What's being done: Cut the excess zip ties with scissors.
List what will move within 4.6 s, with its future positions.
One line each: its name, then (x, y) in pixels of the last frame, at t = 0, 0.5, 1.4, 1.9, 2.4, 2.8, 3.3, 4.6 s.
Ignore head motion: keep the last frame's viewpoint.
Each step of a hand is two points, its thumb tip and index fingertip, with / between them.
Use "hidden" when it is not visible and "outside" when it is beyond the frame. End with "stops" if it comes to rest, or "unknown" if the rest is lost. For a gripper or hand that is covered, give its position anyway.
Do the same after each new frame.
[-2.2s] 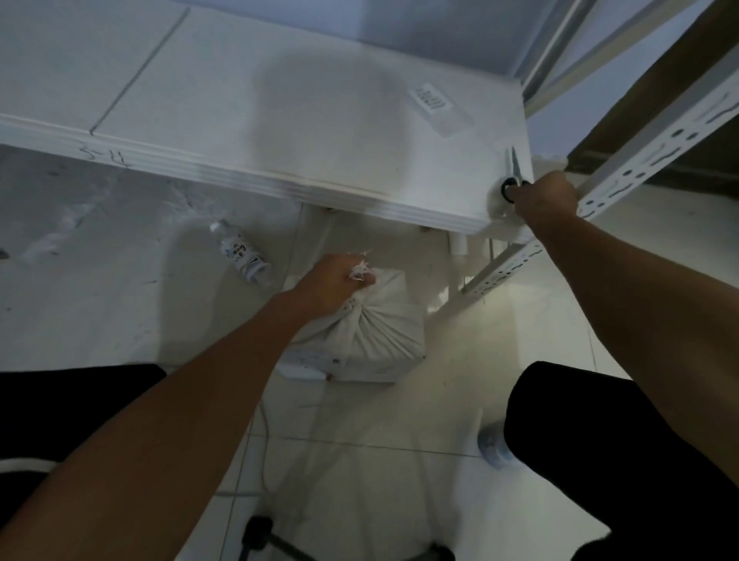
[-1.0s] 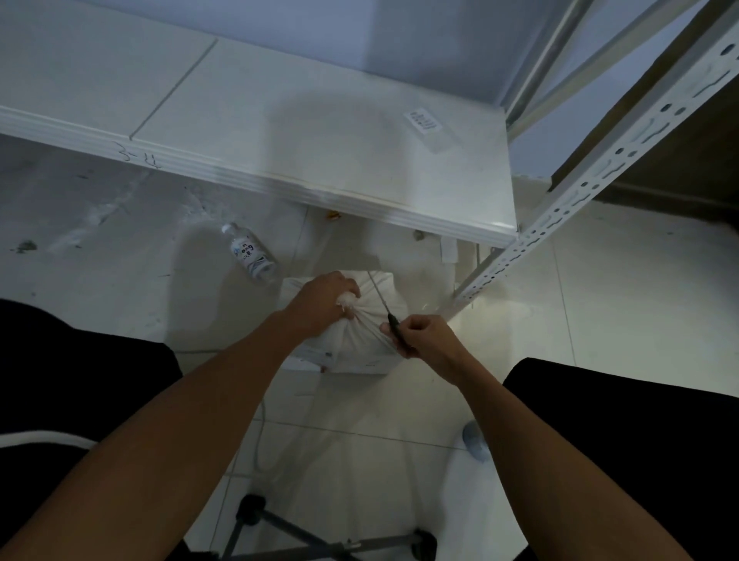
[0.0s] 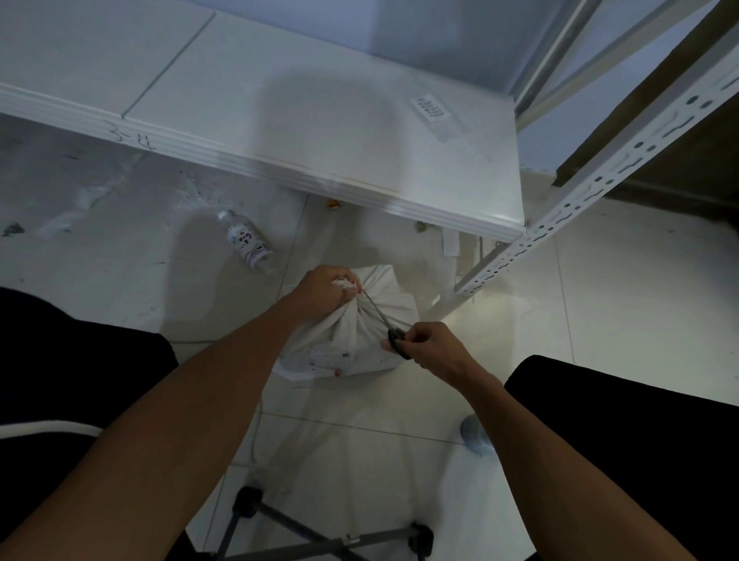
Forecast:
black-handled scissors: (387, 324) (385, 331) (384, 334) (375, 330) (369, 336) (365, 329) (370, 323) (426, 251)
right hand: (384, 342)/(408, 353) (380, 348)/(402, 359) (376, 351)/(402, 365) (368, 345)/(390, 361) (362, 352)/(372, 372) (354, 338)/(373, 364) (354, 332)/(382, 355) (405, 260)/(427, 291)

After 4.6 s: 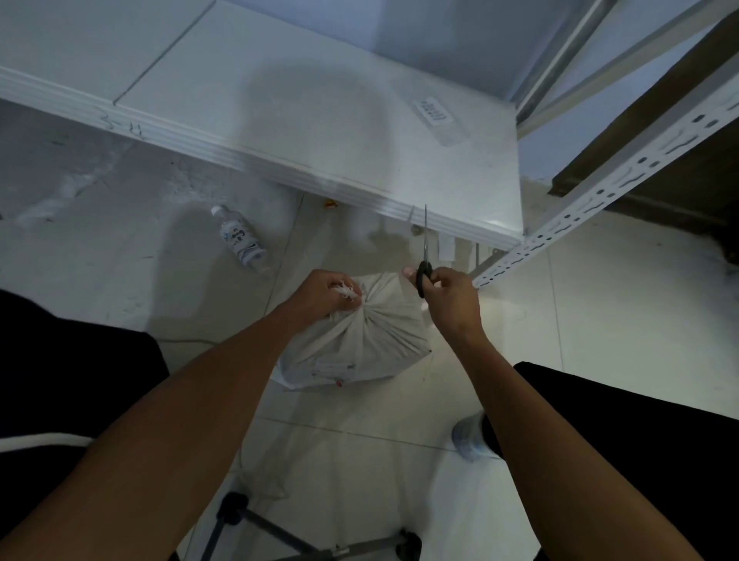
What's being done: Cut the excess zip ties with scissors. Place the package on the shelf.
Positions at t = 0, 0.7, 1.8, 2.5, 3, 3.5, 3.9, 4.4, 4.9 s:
black-handled scissors: (425, 257) (413, 247) (484, 195) (494, 189) stops
white tied sack package: (357, 332) (357, 316) (357, 316) (357, 316) (357, 316) (349, 313) (352, 311) (366, 275) (435, 153)
left hand: (355, 305)/(355, 298) (442, 253)/(436, 251) (418, 199)/(430, 193) (398, 156)/(411, 154) (341, 234)/(347, 226) (319, 287)/(293, 268) (329, 294)/(292, 292) (319, 238)/(294, 231) (380, 57)/(344, 49)
right hand: (405, 266)/(426, 298) (418, 276)/(409, 281) (500, 201)/(503, 207) (488, 211)/(498, 200) (454, 238)/(469, 208) (395, 292)/(425, 280) (398, 302)/(416, 317) (459, 258)/(435, 282) (591, 101)/(556, 134)

